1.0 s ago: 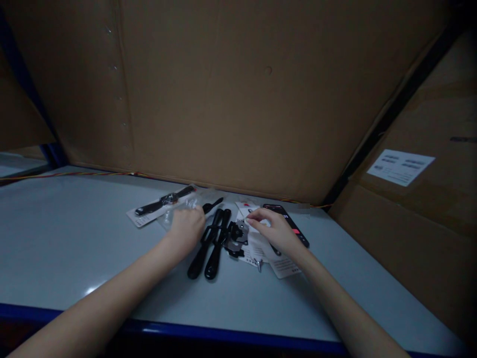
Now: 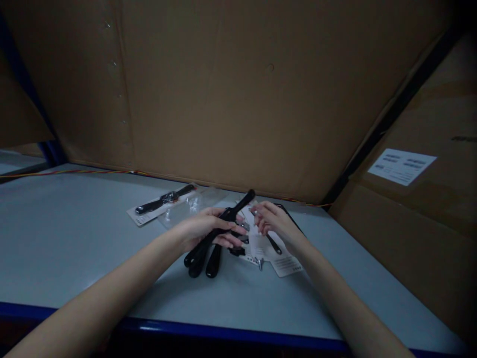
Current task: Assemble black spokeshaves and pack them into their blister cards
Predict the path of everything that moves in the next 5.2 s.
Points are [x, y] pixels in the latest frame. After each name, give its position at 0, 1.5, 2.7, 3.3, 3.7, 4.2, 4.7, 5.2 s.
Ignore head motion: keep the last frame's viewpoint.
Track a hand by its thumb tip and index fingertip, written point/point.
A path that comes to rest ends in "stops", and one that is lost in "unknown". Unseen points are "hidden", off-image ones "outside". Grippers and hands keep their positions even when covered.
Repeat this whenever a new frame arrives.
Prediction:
black spokeshave body: [225, 219] [228, 228] [231, 235] [223, 226] [221, 220] [220, 222] [223, 228] [224, 230]
black cap plate: hidden [248, 217] [238, 227] [262, 315] [262, 315] [259, 306] [248, 258] [224, 229]
silver spokeshave blade: hidden [236, 224] [232, 234] [225, 224] [223, 217] [222, 220] [224, 226] [222, 234]
left hand: [236, 227]/[242, 220] [229, 215]/[237, 217] [233, 225]/[239, 223] [224, 222]/[228, 217] [223, 215]/[226, 209] [223, 218]/[224, 211] [225, 217]/[231, 217] [225, 219]/[235, 220]
right hand: [254, 208]/[252, 214] [239, 228]/[247, 233] [235, 229]/[238, 238] [227, 289]/[235, 258] [254, 300]/[251, 270] [263, 317]/[261, 298] [247, 264]/[251, 257] [234, 229]/[225, 230]

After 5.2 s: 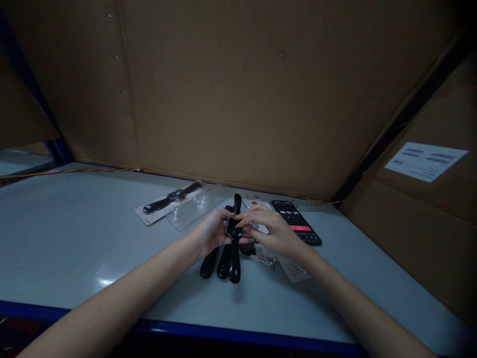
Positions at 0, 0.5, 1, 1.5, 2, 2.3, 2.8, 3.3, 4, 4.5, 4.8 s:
black spokeshave body: [235, 230] [232, 225] [230, 223] [230, 223] [228, 222] [229, 223] [230, 223] [230, 224] [231, 226] [238, 236] [238, 235]
black cap plate: [236, 229] [233, 223] [231, 222] [231, 221] [230, 221] [231, 223] [232, 223] [232, 224] [232, 225] [241, 235] [240, 234]
silver spokeshave blade: [233, 234] [238, 224] [236, 222] [236, 221] hidden hidden hidden [236, 223] [237, 223] hidden hidden
printed backing card: [272, 239] [272, 239] [274, 232] [275, 226] stops
small silver thumb screw: hidden hidden hidden hidden hidden hidden [269, 266] [256, 268] [249, 241] [245, 224] [243, 226]
left hand: [236, 218]/[246, 219] [240, 223]/[240, 216] [235, 221]/[237, 213] [235, 220]/[234, 210] [232, 219]/[237, 214] [233, 220]/[236, 214] [234, 221]/[237, 213] [235, 222]/[238, 214] [235, 224]/[239, 215] [243, 233]/[250, 227] [241, 227]/[251, 228]
right hand: [246, 228]/[237, 229] [270, 209]/[266, 209] [268, 232]/[284, 231] [269, 226]/[280, 220] [270, 251]/[268, 240] [271, 268]/[271, 259] [268, 264]/[268, 259] [260, 266]/[255, 268] [251, 243]/[247, 251] [251, 225]/[245, 225] [247, 228]/[242, 228]

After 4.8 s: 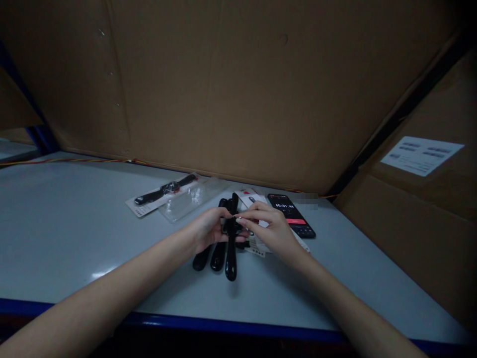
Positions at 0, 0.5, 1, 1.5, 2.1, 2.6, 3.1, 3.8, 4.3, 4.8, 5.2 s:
left hand: [235, 219]/[245, 220] [237, 222]/[248, 220] [234, 229]/[238, 216] [242, 235]/[242, 214] [244, 236]/[245, 220] [242, 232]/[244, 215] [243, 232]/[244, 215] [240, 230]/[240, 214] [239, 228]/[238, 212] [241, 232]/[240, 215] [241, 231]/[241, 215]
right hand: [241, 220]/[236, 220] [241, 220]/[238, 220] [240, 230]/[233, 230] [243, 225]/[240, 225] [243, 222]/[240, 221] [248, 215]/[243, 213] [241, 218]/[242, 219] [244, 223]/[239, 221] [242, 223]/[235, 216] [240, 221]/[238, 224] [240, 220]/[236, 218]

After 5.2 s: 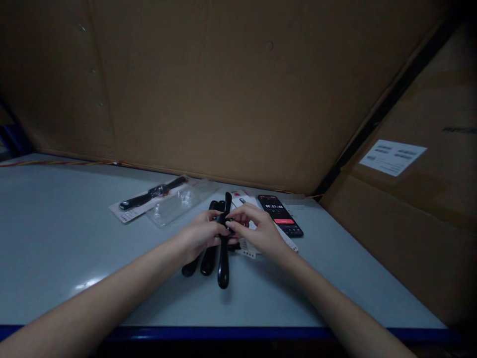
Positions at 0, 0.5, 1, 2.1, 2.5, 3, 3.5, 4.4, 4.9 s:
right hand: [231, 223]/[227, 221] [233, 224]/[231, 225] [230, 228]/[227, 225] [227, 227]/[227, 227] [233, 227]/[230, 220] [229, 227]/[227, 223] [235, 227]/[230, 224] [233, 224]/[233, 229] [233, 227]/[227, 224]

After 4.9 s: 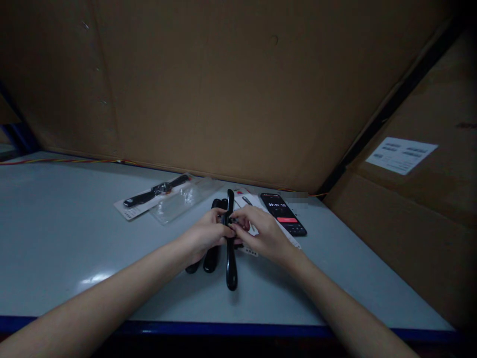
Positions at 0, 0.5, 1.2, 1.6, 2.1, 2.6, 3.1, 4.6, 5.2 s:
right hand: [236, 226]/[230, 222] [237, 223]/[229, 219] [235, 223]/[227, 220] [234, 225]/[232, 225] [238, 224]/[236, 226] [236, 225]/[238, 227] [239, 226]/[236, 223] [238, 225]/[240, 222] [235, 223]/[241, 227]

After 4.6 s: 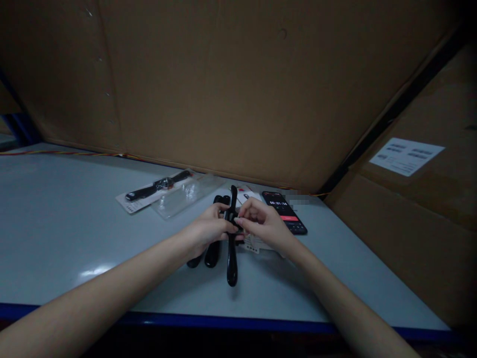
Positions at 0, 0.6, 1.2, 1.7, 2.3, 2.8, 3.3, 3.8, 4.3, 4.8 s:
small silver thumb screw: [238, 218] [237, 216] [238, 218] [237, 218] [237, 218] [235, 222] [237, 221] [236, 223] [236, 221] [247, 205]
left hand: [241, 231]/[235, 207] [238, 230]/[234, 208] [239, 232]/[234, 210] [240, 235]/[237, 212] [238, 232]/[234, 211] [239, 235]/[236, 212] [241, 235]/[234, 210] [240, 234]/[234, 210] [241, 237]/[244, 219] [244, 234]/[243, 213]
right hand: [238, 222]/[241, 219] [236, 219]/[242, 223] [239, 222]/[242, 227] [237, 220]/[249, 232] [237, 221]/[242, 227] [244, 225]/[234, 228] [242, 224]/[234, 224] [245, 227]/[234, 230] [242, 225]/[234, 224] [252, 207]/[250, 203]

